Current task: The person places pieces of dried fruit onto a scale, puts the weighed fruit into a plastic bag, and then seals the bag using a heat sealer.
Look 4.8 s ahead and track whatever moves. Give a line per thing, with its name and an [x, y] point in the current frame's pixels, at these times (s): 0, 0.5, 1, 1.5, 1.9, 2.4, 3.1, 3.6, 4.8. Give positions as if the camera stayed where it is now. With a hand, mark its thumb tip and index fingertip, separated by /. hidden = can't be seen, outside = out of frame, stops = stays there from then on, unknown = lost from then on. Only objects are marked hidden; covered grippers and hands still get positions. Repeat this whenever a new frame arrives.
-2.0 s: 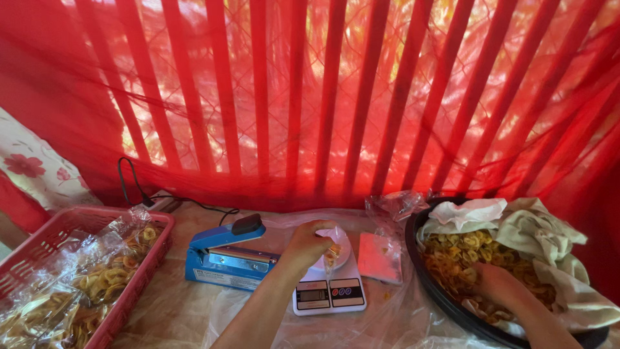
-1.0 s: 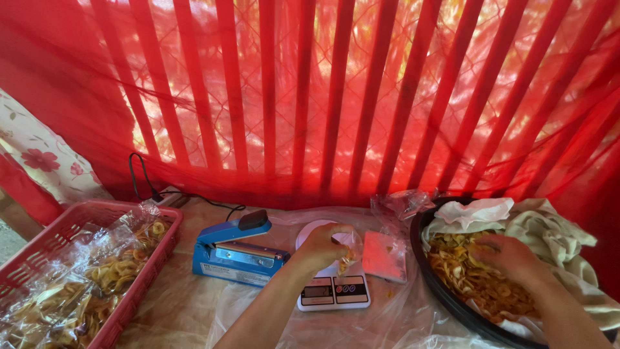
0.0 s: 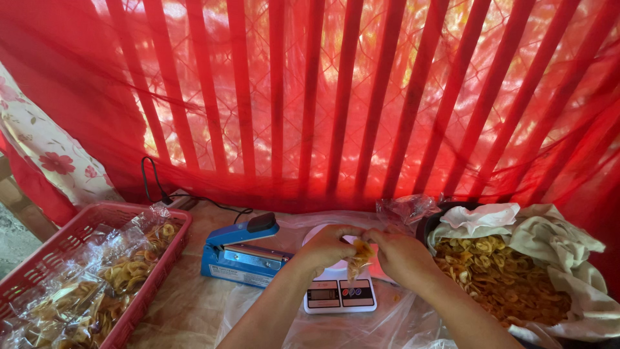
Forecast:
clear plastic bag of banana chips: [358, 257] [361, 247] [350, 251] [354, 234] [343, 221] [339, 240] [336, 244] stops
left hand: [356, 255]/[367, 237] [344, 236]/[353, 234] [346, 240]/[347, 232] [342, 227]/[341, 227] [319, 231]/[323, 224] [321, 259]/[335, 252] [321, 277]/[334, 259] [322, 274]/[329, 249] [320, 279]/[332, 257]
right hand: [382, 251]/[367, 239] [382, 245]/[381, 237] [372, 254]/[355, 235] [376, 236]/[368, 225] [367, 236]/[353, 219] [369, 259]/[360, 247] [351, 267]/[350, 254] [348, 257]/[346, 251] [343, 262]/[343, 250]

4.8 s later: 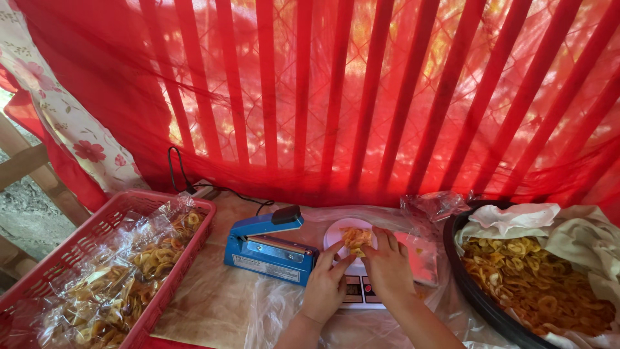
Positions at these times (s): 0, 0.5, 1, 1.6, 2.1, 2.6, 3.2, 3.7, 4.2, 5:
clear plastic bag of banana chips: [356, 241] [357, 243] [357, 245] [367, 248] [377, 275] [373, 228] [356, 237] [356, 237] [365, 247] [381, 253]
left hand: [340, 278]/[354, 256] [337, 272]/[347, 256] [340, 275]/[351, 260] [344, 263]/[347, 245] [359, 260]/[352, 251] [348, 228]/[351, 222] [339, 270]/[351, 254] [334, 269]/[351, 250] [342, 252]/[345, 244] [362, 241]/[353, 216]
right hand: [365, 262]/[364, 249] [386, 267]/[389, 259] [485, 283]/[492, 278] [396, 252]/[396, 250] [399, 265]/[400, 257] [399, 228]/[391, 216] [426, 268]/[435, 266] [405, 281]/[398, 249] [375, 258]/[385, 259] [407, 243]/[401, 226]

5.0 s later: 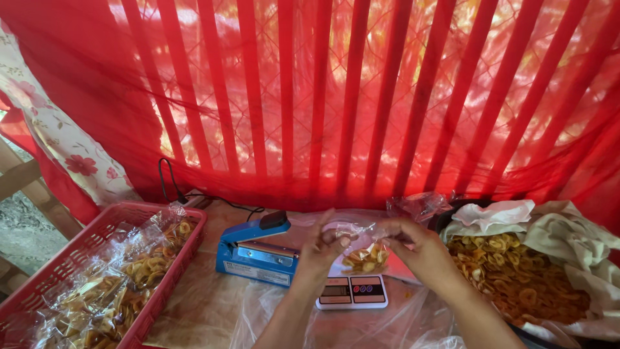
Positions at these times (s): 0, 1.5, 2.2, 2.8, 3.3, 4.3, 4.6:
clear plastic bag of banana chips: [363, 251] [353, 245] [355, 247] [354, 251] [330, 231] [262, 248] [263, 246]
left hand: [345, 240]/[337, 217] [330, 233]/[343, 233] [339, 234]/[345, 234] [334, 231]/[342, 233] [272, 269]/[284, 266] [260, 262]/[259, 253] [258, 263]/[255, 255]
right hand: [388, 241]/[382, 225] [365, 233]/[364, 231] [368, 236]/[365, 234] [369, 235]/[364, 231] [327, 214]/[326, 213] [280, 263]/[264, 256] [283, 263]/[266, 257]

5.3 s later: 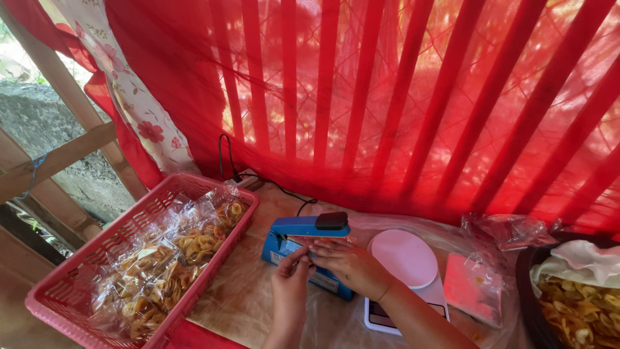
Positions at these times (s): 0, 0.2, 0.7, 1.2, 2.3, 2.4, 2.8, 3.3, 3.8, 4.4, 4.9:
left hand: [305, 258]/[307, 249] [306, 256]/[307, 249] [307, 258]/[302, 251] [308, 251]/[302, 245] [300, 256]/[285, 252] [292, 254]/[289, 253] [308, 251]/[293, 250] [313, 254]/[307, 247] [316, 256]/[306, 246] [314, 254]/[301, 242] [314, 255]/[295, 243]
right hand: [327, 266]/[310, 257] [328, 267]/[311, 258] [343, 271]/[336, 254] [332, 236]/[325, 215] [341, 255]/[334, 239] [342, 255]/[335, 239] [343, 256]/[335, 238] [343, 257]/[334, 238] [340, 250]/[331, 232] [325, 236]/[319, 219] [332, 251]/[324, 231]

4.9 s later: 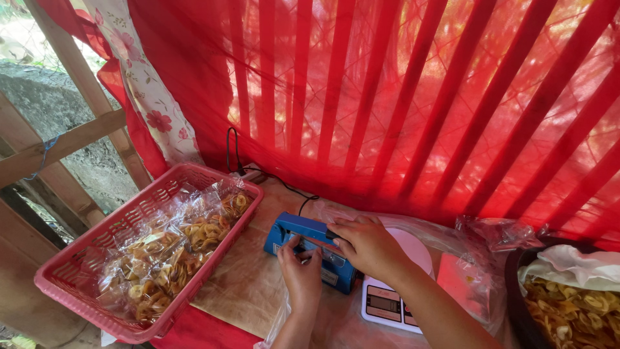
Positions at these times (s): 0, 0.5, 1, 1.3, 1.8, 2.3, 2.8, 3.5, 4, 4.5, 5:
clear plastic bag of banana chips: [308, 238] [310, 235] [308, 233] [310, 233] [311, 234] [318, 244] [367, 265] [400, 310] [379, 310] [186, 181] [183, 186]
left hand: [316, 249]/[298, 237] [317, 250]/[296, 239] [305, 242]/[310, 252] [308, 242]/[310, 253] [311, 244]/[313, 254] [310, 242]/[314, 253] [361, 248]/[364, 257] [389, 299]/[395, 292] [365, 298]/[372, 297] [170, 176]/[147, 183] [194, 182]/[176, 182]
right hand: [337, 245]/[329, 226] [338, 251]/[331, 231] [340, 251]/[333, 233] [340, 251]/[332, 233] [341, 252]/[332, 234] [334, 235]/[328, 215] [366, 282]/[374, 234] [402, 305]/[389, 295] [390, 325]/[376, 306] [405, 340]/[388, 317] [454, 327]/[445, 314]

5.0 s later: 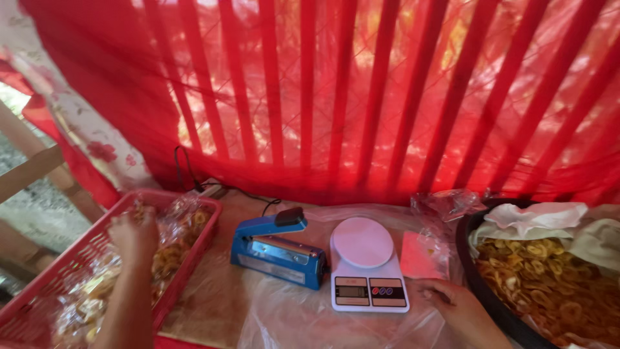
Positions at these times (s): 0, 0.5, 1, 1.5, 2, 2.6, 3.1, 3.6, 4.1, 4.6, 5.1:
empty clear plastic bag: hidden hidden hidden hidden [429, 258] [435, 285] [387, 289] [384, 292] [386, 296] [380, 294] [394, 290]
left hand: [152, 203]/[132, 205] [394, 296]/[401, 281] [412, 289]/[417, 278] [408, 286]/[417, 276] [409, 289]/[422, 273] [409, 289]/[412, 287] [387, 282]/[379, 298] [386, 281]/[377, 292] [379, 291]/[379, 284] [374, 286]/[367, 269] [385, 299]/[384, 292]
right hand: [426, 300]/[417, 289] [442, 289]/[435, 276] [438, 290]/[435, 279] [440, 293]/[433, 269] [436, 291]/[433, 280] [470, 287]/[468, 280] [414, 290]/[426, 271] [381, 304]/[394, 279] [397, 300]/[414, 274] [396, 303]/[395, 296] [404, 289]/[405, 267]

